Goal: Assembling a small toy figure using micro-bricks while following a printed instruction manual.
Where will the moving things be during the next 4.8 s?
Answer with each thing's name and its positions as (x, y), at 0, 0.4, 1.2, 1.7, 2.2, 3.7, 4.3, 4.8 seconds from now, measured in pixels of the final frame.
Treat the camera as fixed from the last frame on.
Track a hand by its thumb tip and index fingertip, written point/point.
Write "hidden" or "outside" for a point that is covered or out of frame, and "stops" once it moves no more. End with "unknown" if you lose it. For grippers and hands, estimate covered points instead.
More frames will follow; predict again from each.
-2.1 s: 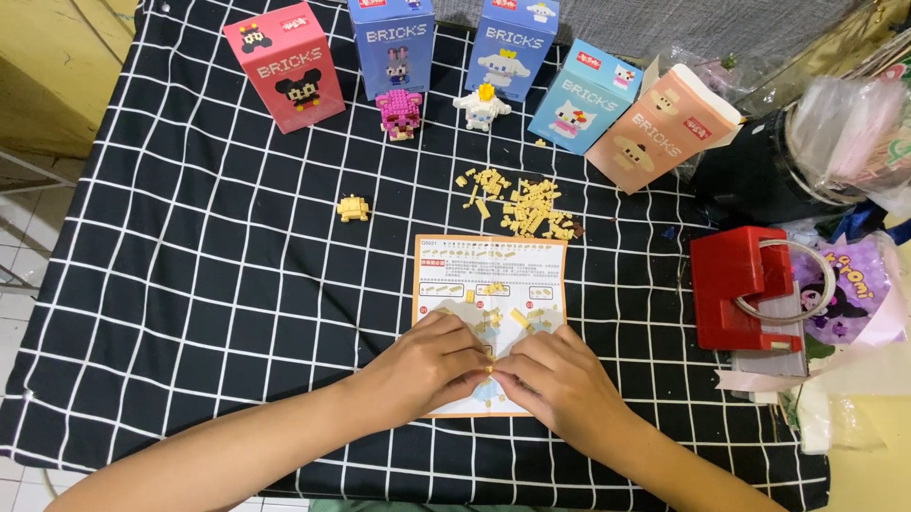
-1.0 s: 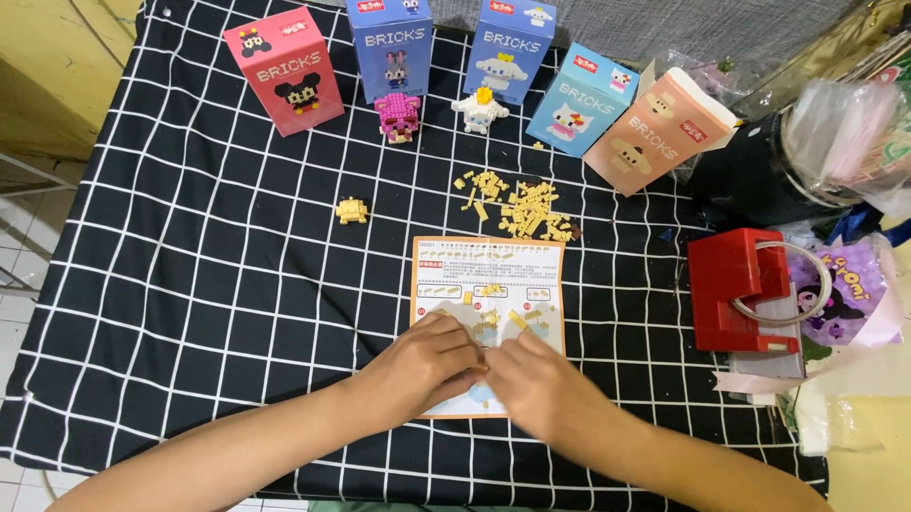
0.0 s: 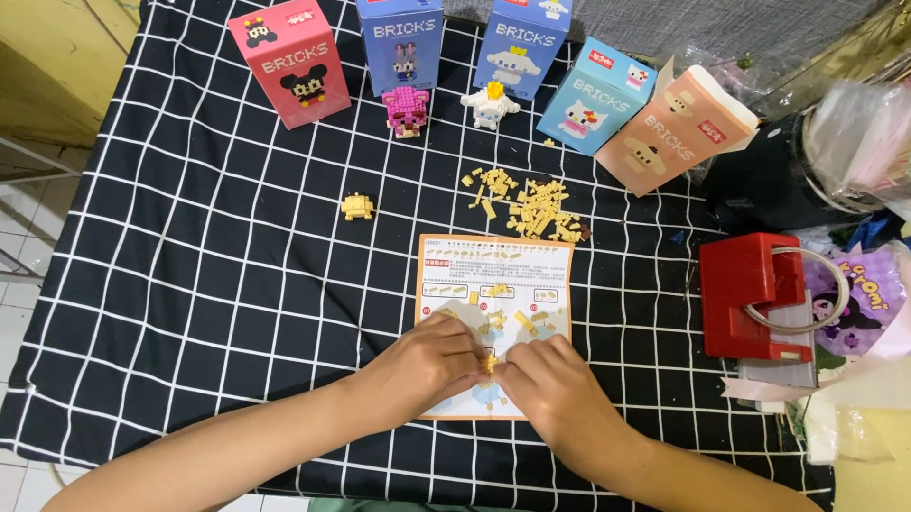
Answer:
right hand: (506, 379)/(500, 379) (503, 384)/(493, 370) (511, 379)/(514, 373) (504, 376)/(507, 374) (508, 375)/(510, 374) (500, 384)/(498, 379) (503, 384)/(503, 357) (505, 374)/(504, 365)

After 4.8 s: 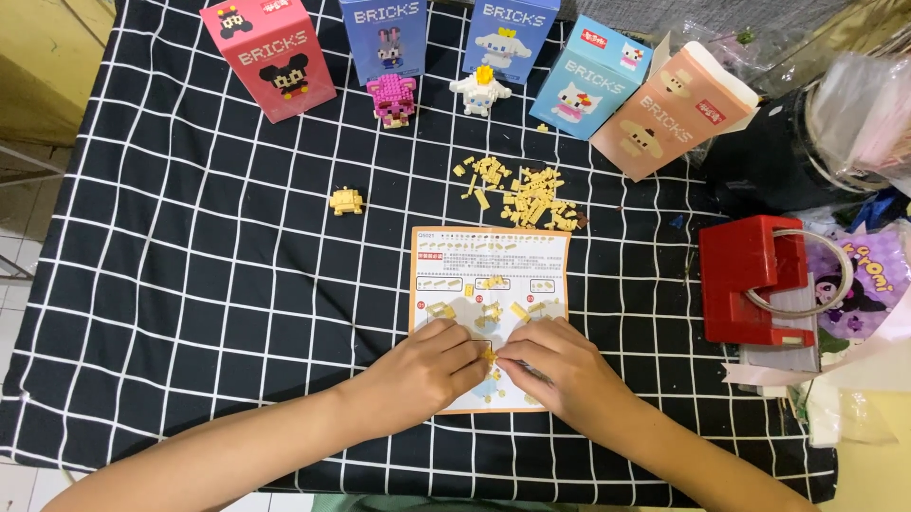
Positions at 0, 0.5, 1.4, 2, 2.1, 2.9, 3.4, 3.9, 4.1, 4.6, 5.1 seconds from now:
right hand: (502, 367)/(501, 358) (505, 366)/(498, 356) (500, 388)/(501, 378) (498, 384)/(497, 374) (501, 391)/(501, 389) (503, 386)/(512, 375) (499, 377)/(499, 368) (496, 372)/(499, 354) (494, 369)/(499, 360) (495, 365)/(508, 376) (489, 353)/(505, 374)

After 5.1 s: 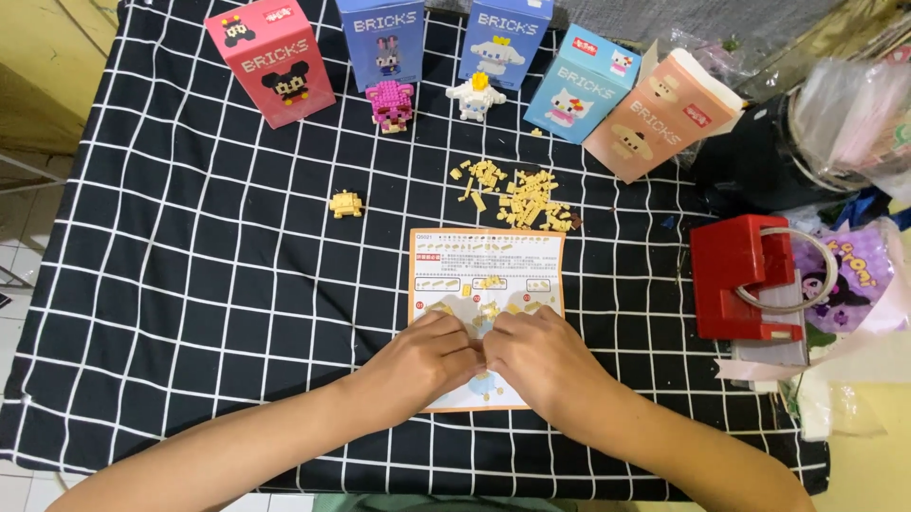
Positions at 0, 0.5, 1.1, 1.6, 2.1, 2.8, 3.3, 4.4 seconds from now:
left hand: (483, 367)/(480, 362) (483, 374)/(487, 360) (483, 370)/(486, 356) (485, 372)/(476, 357) (485, 376)/(478, 352) (483, 377)/(492, 342) stops
right hand: (487, 352)/(503, 372) (496, 376)/(500, 358) stops

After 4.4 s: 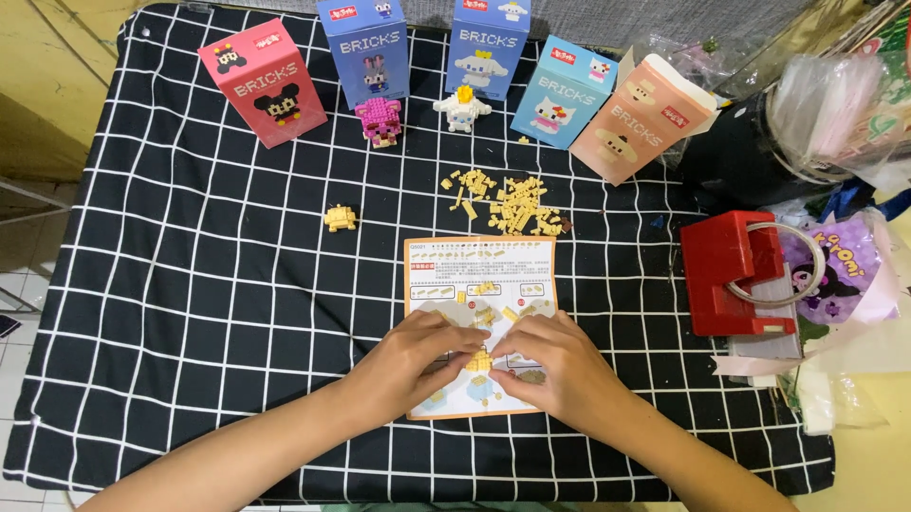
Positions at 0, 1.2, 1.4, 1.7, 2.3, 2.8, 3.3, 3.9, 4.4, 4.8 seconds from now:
left hand: (467, 365)/(484, 340) (469, 357)/(485, 330) (468, 386)/(482, 328) (469, 380)/(486, 342) (472, 381)/(487, 347) (480, 382)/(494, 344) (480, 382)/(494, 346) (466, 384)/(485, 342) stops
right hand: (493, 378)/(495, 359) (493, 379)/(495, 359) (494, 379)/(495, 352) (487, 381)/(483, 345) (486, 380)/(481, 352) (493, 381)/(491, 351) (491, 379)/(495, 360) (494, 380)/(490, 359) stops

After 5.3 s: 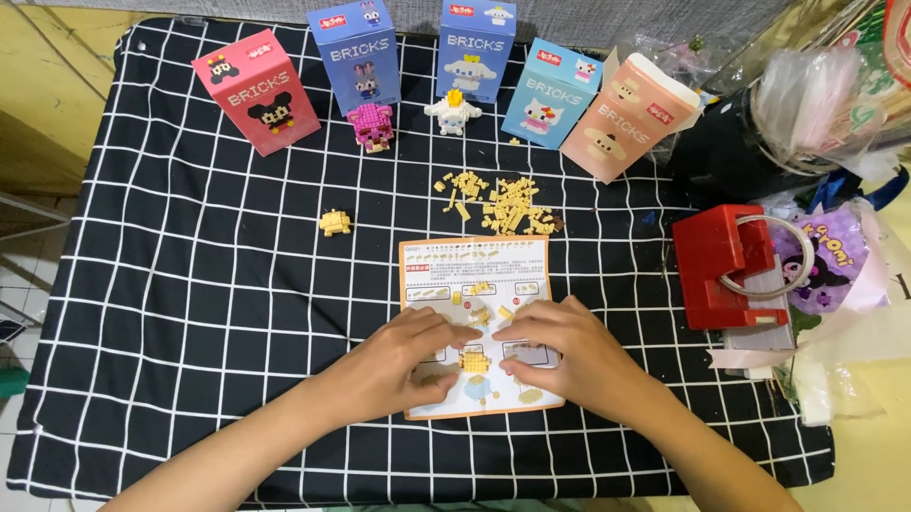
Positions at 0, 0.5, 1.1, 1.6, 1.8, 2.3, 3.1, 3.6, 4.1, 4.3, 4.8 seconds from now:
left hand: (453, 380)/(475, 342) (459, 368)/(480, 344) (455, 369)/(458, 351) (318, 224)/(330, 226) (372, 263)/(370, 267) (394, 283)/(386, 288) (401, 292)/(393, 296) stops
right hand: (505, 372)/(494, 344) (512, 367)/(503, 343) (530, 351)/(518, 329) (581, 279)/(582, 277) (560, 299)/(557, 299) (546, 309)/(545, 309) (543, 301)/(538, 304) (540, 303)/(535, 306) stops

